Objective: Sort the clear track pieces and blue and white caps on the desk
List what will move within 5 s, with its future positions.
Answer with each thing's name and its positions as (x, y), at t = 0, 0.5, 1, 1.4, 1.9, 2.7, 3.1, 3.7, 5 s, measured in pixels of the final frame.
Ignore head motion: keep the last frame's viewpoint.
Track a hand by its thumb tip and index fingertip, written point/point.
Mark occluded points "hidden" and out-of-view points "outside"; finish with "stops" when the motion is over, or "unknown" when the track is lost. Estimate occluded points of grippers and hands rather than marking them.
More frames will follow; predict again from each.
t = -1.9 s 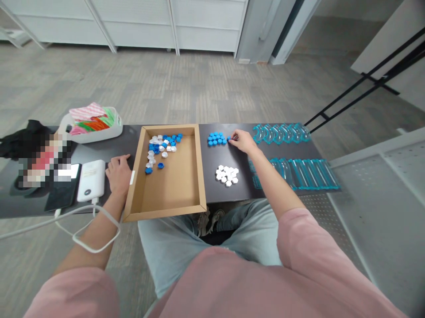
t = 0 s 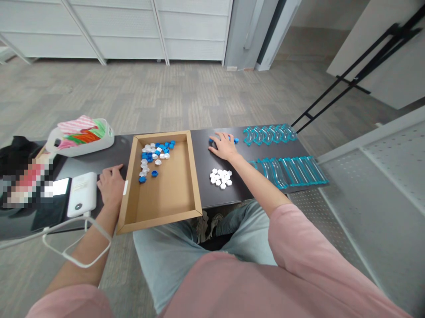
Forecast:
blue cap: (154, 174) (154, 174) (154, 174) (154, 174) (154, 174) (179, 150) (208, 143) (214, 143) hidden
left hand: (122, 172)/(120, 166) (121, 172)/(120, 167) (124, 172)/(121, 166) (108, 167)/(105, 161) (154, 177)/(155, 175) (185, 155)/(180, 148) (208, 148)/(210, 144) (200, 137)/(199, 129) (175, 163)/(177, 161)
right hand: (210, 147)/(210, 138) (215, 147)/(228, 133) (216, 160)/(219, 143) (220, 199)/(214, 201) (219, 201)/(216, 204) (218, 200)/(213, 202) (219, 200)/(216, 204) (218, 199)/(220, 202) (220, 197)/(220, 201)

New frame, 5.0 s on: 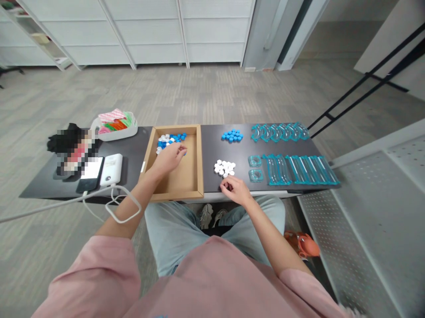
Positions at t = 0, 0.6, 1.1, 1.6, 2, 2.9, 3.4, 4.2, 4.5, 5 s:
white cap: (159, 161) (159, 161) (159, 161) (159, 161) (170, 163) (224, 154) stops
white cap: hidden (160, 156) (160, 156) (160, 156) (160, 156) (160, 156) (160, 156) (174, 163) (173, 164) (209, 150)
left hand: (184, 151)/(186, 151) (223, 145)/(225, 138) (223, 146)/(223, 145) (159, 162)/(160, 159) (169, 164)/(170, 161) (222, 157)/(226, 155) (208, 144)/(209, 142) (173, 165)/(178, 159) (174, 167)/(174, 164) (209, 152)/(209, 151)

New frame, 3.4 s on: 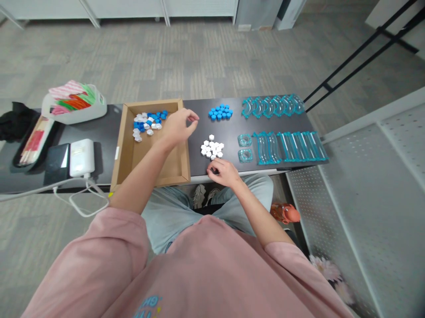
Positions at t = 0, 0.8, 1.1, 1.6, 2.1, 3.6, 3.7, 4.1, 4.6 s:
white cap: (138, 139) (157, 146) (155, 148) (192, 130) (220, 136) hidden hidden hidden hidden
left hand: (192, 123)/(194, 121) (156, 149)/(162, 142) (157, 151)/(157, 148) (193, 132)/(194, 131) (219, 139)/(223, 137) (121, 152)/(124, 148) (124, 153)/(127, 148) (125, 153)/(124, 143) (126, 153)/(125, 144)
right hand: (208, 170)/(209, 173) (210, 169)/(210, 173) (210, 169)/(210, 173) (209, 169)/(209, 174) (208, 171)/(208, 175) (202, 145)/(202, 133) (197, 144)/(196, 133) (154, 136)/(151, 129) (145, 140)/(144, 135)

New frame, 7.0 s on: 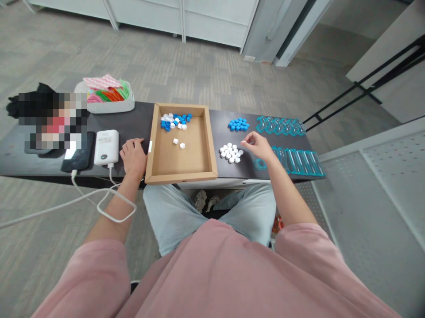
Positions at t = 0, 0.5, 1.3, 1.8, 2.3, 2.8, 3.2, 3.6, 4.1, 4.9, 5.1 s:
white cap: (182, 145) (182, 145) (182, 149) (244, 150) (237, 164) (230, 161) hidden hidden hidden hidden hidden
white cap: (175, 141) (175, 141) (175, 141) (175, 141) (175, 141) (175, 141) (175, 141) (213, 147) (242, 163) hidden hidden
right hand: (240, 143)/(246, 141) (240, 149)/(240, 144) (183, 149)/(179, 150) (241, 151)/(240, 149) (235, 168)/(236, 168) (226, 163)/(224, 164) (178, 146)/(172, 141) (211, 150)/(210, 145) (238, 163)/(240, 162) (222, 161)/(220, 160) (224, 161)/(221, 161)

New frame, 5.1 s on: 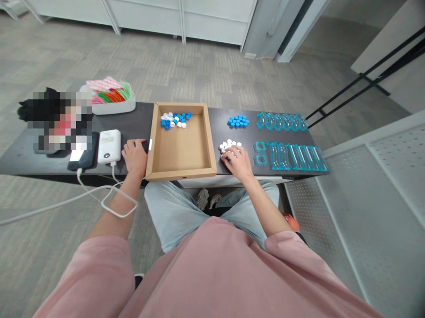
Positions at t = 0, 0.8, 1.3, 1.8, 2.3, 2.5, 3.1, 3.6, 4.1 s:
white cap: hidden (182, 125) (209, 133) (238, 142) (248, 152) (243, 154) (243, 153) (243, 152) (246, 157)
white cap: (179, 125) (179, 125) (173, 137) (169, 142) stops
right hand: (223, 158)/(221, 158) (200, 137)/(198, 135) (175, 139)/(169, 136) (233, 146)/(236, 143) (247, 155)/(244, 150) (244, 155)/(239, 150) (227, 139)/(223, 135) (250, 149)/(250, 148) (245, 158)/(245, 157)

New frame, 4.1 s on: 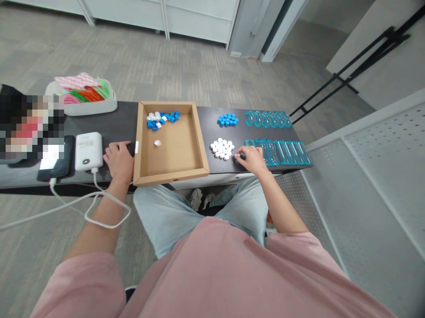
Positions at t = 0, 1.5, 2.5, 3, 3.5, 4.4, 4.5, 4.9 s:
white cap: (157, 143) (157, 143) (244, 155) (233, 157) hidden hidden hidden hidden
blue cap: hidden hidden hidden hidden hidden (184, 135) (199, 129) (226, 129)
right hand: (236, 156)/(236, 155) (175, 139)/(173, 137) (244, 154)/(244, 155) (235, 156)/(234, 159) (175, 130)/(169, 125) (181, 138)/(180, 137) (192, 134)/(191, 132) (226, 132)/(222, 129)

